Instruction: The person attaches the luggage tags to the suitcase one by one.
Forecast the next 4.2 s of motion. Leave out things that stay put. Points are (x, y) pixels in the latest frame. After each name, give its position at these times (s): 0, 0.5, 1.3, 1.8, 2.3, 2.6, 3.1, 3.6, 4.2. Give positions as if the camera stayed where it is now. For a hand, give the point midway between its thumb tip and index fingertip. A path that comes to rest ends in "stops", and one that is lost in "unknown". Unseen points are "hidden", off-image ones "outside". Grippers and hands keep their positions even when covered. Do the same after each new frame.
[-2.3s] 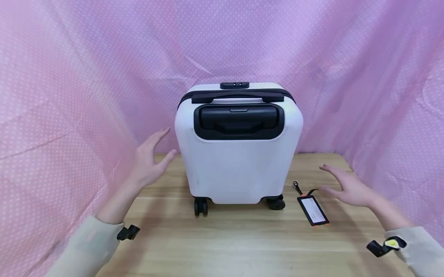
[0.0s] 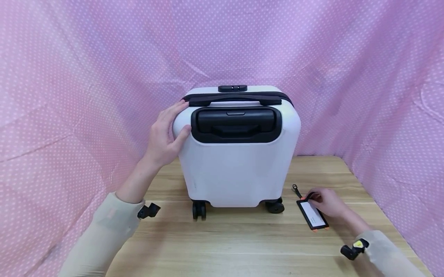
orange and black luggage tag: (313, 214) (314, 213) (313, 191) (323, 175) (330, 156) (333, 141) (323, 134) (301, 140) (285, 144)
left hand: (186, 114) (186, 114) (186, 114) (186, 114) (186, 114) (187, 113) (187, 113) (187, 114) (213, 132)
right hand: (308, 201) (312, 199) (314, 182) (327, 165) (341, 144) (345, 126) (335, 116) (312, 120) (293, 125)

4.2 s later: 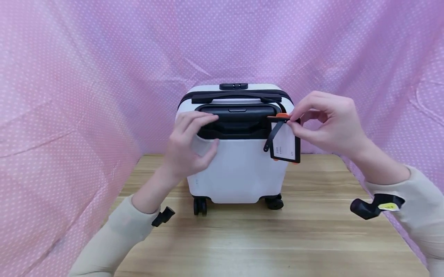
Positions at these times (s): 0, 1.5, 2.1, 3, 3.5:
orange and black luggage tag: (285, 140) (269, 162) (262, 167) (259, 166) (267, 155)
left hand: (216, 128) (254, 129) (249, 119) (246, 106) (237, 91)
right hand: (292, 122) (279, 146) (274, 153) (270, 152) (281, 137)

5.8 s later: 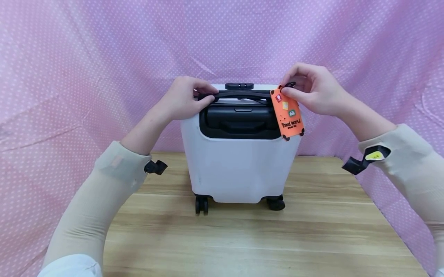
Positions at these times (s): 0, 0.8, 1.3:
orange and black luggage tag: (287, 112) (280, 110) (270, 108)
right hand: (282, 89) (275, 86) (268, 85)

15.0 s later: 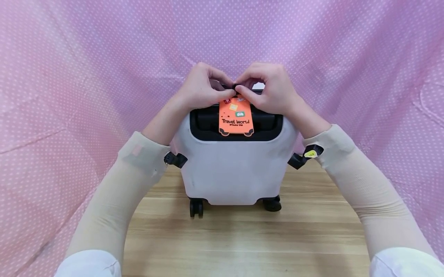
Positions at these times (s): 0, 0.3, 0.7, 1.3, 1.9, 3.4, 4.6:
right hand: (235, 85) (236, 84) (236, 85) (236, 88) (237, 88) (235, 84) (242, 77)

